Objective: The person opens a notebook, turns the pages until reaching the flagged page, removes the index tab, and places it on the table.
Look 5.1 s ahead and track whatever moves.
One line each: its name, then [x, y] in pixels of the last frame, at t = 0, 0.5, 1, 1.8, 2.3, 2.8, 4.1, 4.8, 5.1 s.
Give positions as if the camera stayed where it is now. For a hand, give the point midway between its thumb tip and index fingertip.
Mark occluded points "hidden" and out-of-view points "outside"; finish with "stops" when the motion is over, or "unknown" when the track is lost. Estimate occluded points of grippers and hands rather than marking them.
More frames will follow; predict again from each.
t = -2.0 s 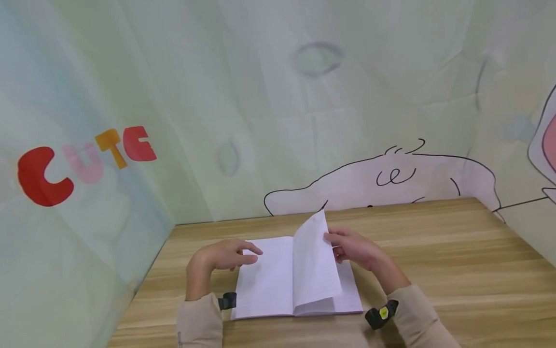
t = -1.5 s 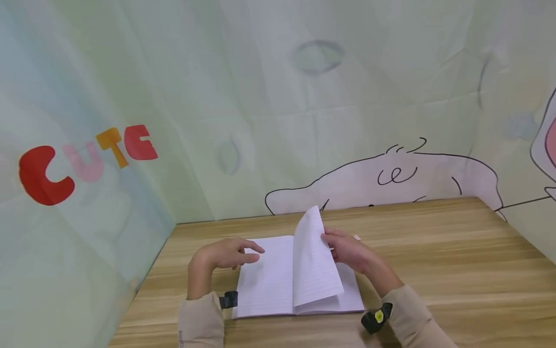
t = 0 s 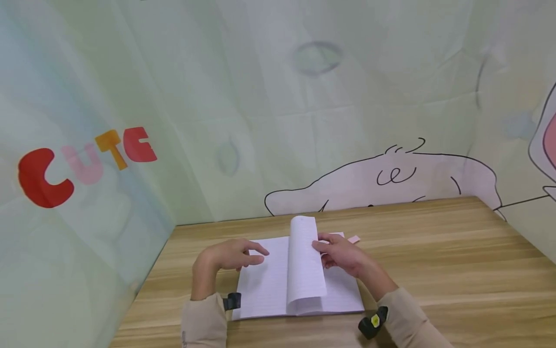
left hand: [256, 258] [256, 257] [266, 258] [293, 254] [298, 252] [297, 259] [284, 262] [280, 266] [277, 267]
right hand: [300, 242] [299, 245] [297, 247] [293, 253] [293, 262] [294, 261] [304, 249] [314, 237] [318, 233]

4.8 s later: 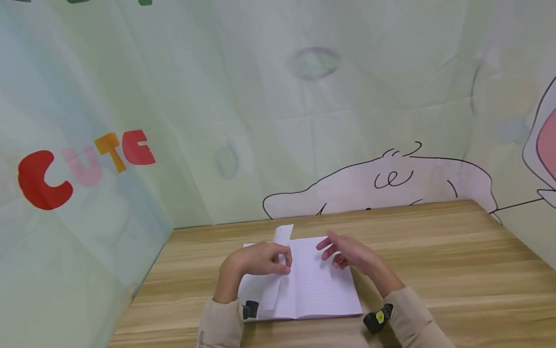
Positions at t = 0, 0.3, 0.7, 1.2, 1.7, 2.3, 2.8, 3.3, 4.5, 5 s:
left hand: [277, 268] [275, 269] [272, 272] [267, 269] [263, 266] [261, 264] [261, 264] [258, 263] [248, 261] [248, 261]
right hand: [312, 239] [316, 235] [319, 234] [323, 233] [323, 241] [325, 251] [323, 253] [326, 257] [322, 254] [322, 249]

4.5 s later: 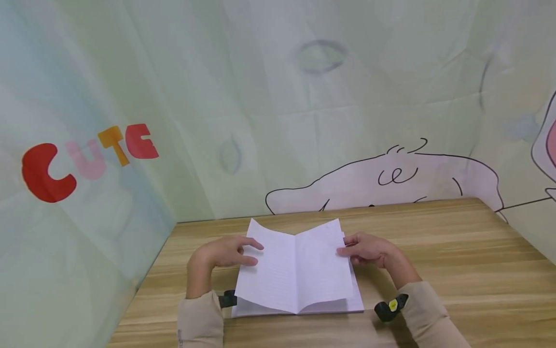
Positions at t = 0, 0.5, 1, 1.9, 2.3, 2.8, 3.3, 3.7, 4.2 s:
left hand: [250, 256] [250, 257] [253, 257] [262, 258] [265, 255] [273, 252] [285, 250] [290, 253] [299, 262]
right hand: [325, 251] [325, 246] [325, 243] [321, 239] [315, 238] [312, 240] [309, 243] [306, 245] [305, 248]

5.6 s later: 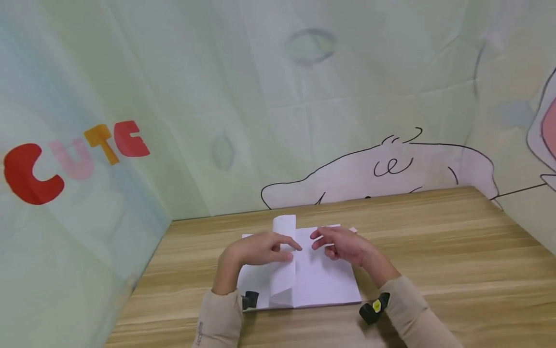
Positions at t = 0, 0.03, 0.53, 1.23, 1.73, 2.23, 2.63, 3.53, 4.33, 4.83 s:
left hand: [285, 253] [285, 253] [280, 251] [265, 246] [257, 245] [256, 244] [253, 246] [248, 247] [238, 249] [241, 249]
right hand: [303, 234] [304, 234] [307, 231] [307, 228] [313, 227] [320, 226] [323, 233] [326, 240] stops

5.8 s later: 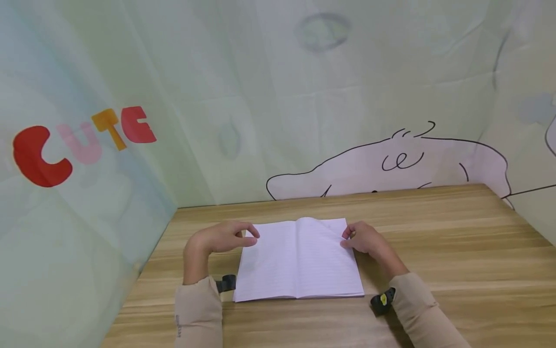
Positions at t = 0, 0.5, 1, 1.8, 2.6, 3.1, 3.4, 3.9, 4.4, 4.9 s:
left hand: [248, 240] [250, 240] [252, 239] [253, 239] [255, 239] [257, 240] [259, 240] [270, 240] [284, 241] [290, 245]
right hand: [331, 242] [332, 240] [331, 236] [330, 226] [324, 220] [319, 223] [313, 227] [302, 232] [297, 233] [294, 240]

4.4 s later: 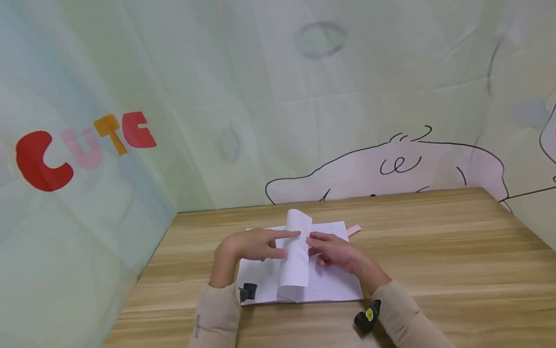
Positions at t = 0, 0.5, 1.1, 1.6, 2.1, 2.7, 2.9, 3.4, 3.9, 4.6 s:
left hand: [283, 244] [289, 249] [301, 256] [293, 247] [283, 245] [278, 247] [274, 250] [268, 252] [265, 256] [255, 252]
right hand: [296, 236] [293, 243] [294, 252] [292, 252] [301, 252] [317, 241] [318, 240] [323, 238] [328, 238] [330, 240]

